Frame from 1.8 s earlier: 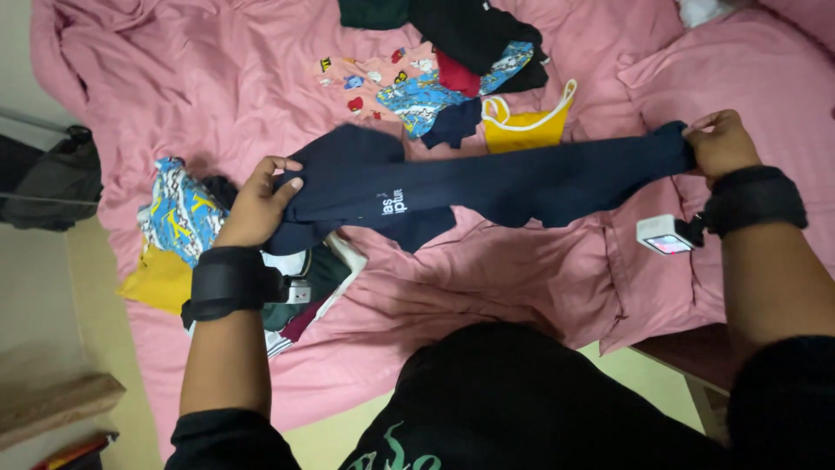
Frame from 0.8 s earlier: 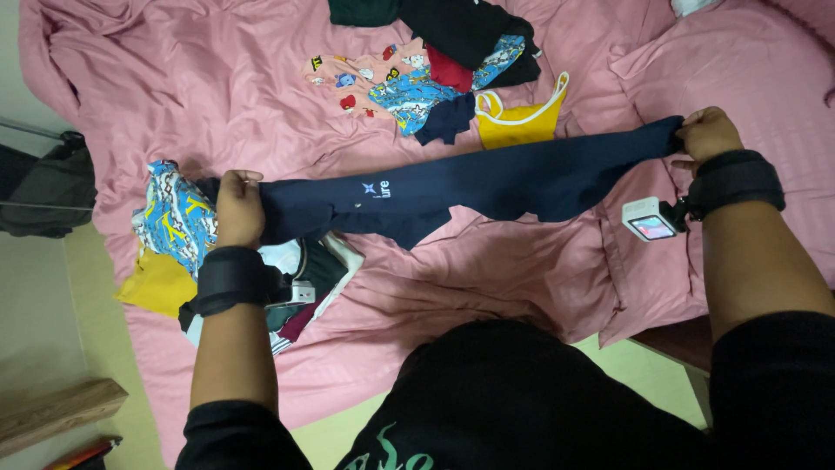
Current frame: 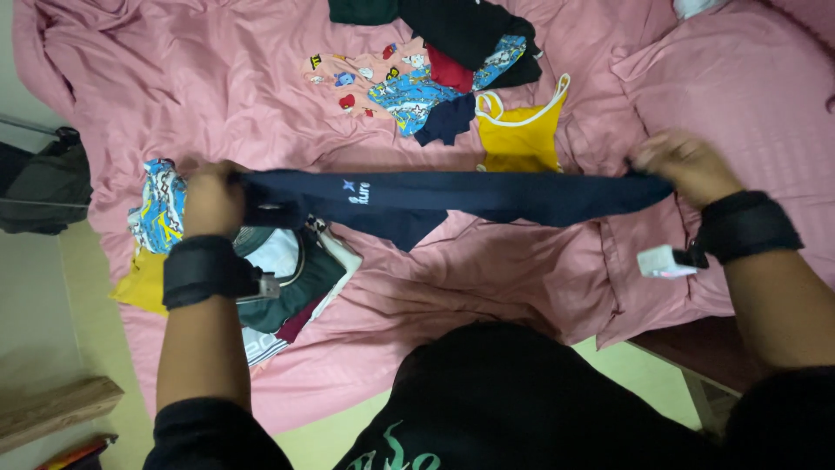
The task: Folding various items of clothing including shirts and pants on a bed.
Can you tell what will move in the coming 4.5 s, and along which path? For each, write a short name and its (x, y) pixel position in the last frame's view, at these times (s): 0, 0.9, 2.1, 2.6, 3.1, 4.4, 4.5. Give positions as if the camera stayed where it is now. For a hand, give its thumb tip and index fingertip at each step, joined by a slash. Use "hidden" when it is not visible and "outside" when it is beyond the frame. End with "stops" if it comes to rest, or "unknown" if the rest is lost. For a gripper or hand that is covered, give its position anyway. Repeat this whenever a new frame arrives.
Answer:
navy polo shirt: (450, 198) (472, 171) (473, 227) (473, 214) (480, 203) (474, 211) (474, 215)
left hand: (234, 183)/(241, 172) (216, 225)/(235, 213) (326, 237)/(328, 213) (335, 159)/(332, 159) (334, 146)/(329, 140) (357, 230)/(352, 235) (361, 230)/(357, 232)
right hand: (654, 156)/(650, 153) (721, 219)/(728, 209) (624, 324)/(626, 302) (637, 237)/(650, 235) (655, 164)/(646, 170) (559, 247)/(561, 249) (570, 263)/(571, 268)

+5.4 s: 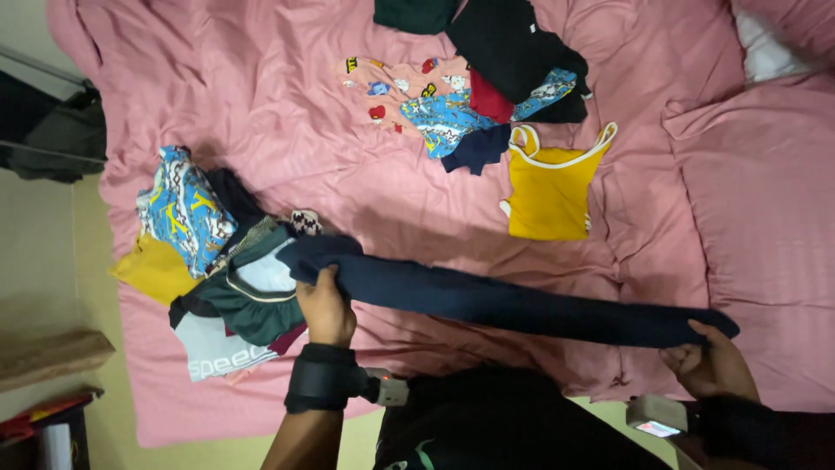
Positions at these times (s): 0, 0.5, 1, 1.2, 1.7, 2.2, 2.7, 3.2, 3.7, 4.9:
navy polo shirt: (502, 303) (495, 228) (499, 222) (508, 225) (499, 232) (505, 240) (475, 230) (466, 223) (440, 217) (428, 220)
left hand: (334, 263)/(323, 251) (384, 198)/(366, 201) (387, 226)/(362, 230) (382, 222)/(365, 221) (383, 177)/(379, 170) (443, 228)/(437, 205) (480, 249)/(474, 235) (532, 267)/(525, 242) (518, 258)/(500, 232) (492, 254)/(462, 214)
right hand: (690, 317)/(686, 322) (657, 245)/(652, 243) (631, 267)/(661, 279) (629, 268)/(646, 272) (633, 272)/(632, 266) (624, 280)/(630, 272) (537, 273)/(546, 239) (579, 256)/(592, 248) (520, 243)/(520, 233) (492, 229)/(499, 201)

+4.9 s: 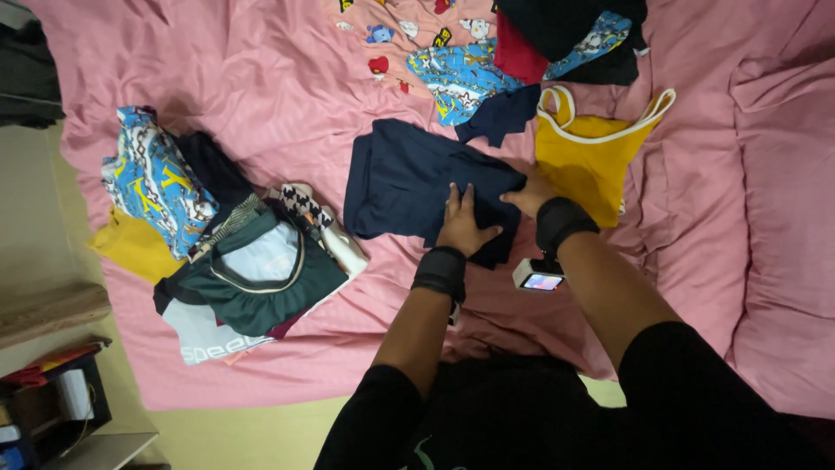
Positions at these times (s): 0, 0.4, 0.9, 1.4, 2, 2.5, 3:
navy polo shirt: (431, 187) (407, 181) (401, 189) (413, 188) (307, 259) (247, 263) (241, 257)
left hand: (499, 231)/(468, 183) (445, 210)/(434, 179) (386, 190)/(359, 171) (398, 185)/(384, 179) (294, 298)/(309, 286) (252, 292)/(269, 280) (247, 288)/(265, 274)
right hand: (502, 198)/(512, 166) (469, 190)/(473, 174) (556, 275)/(558, 271) (578, 311)/(574, 298) (471, 288)/(471, 272) (511, 285)/(518, 271) (572, 209)/(596, 200)

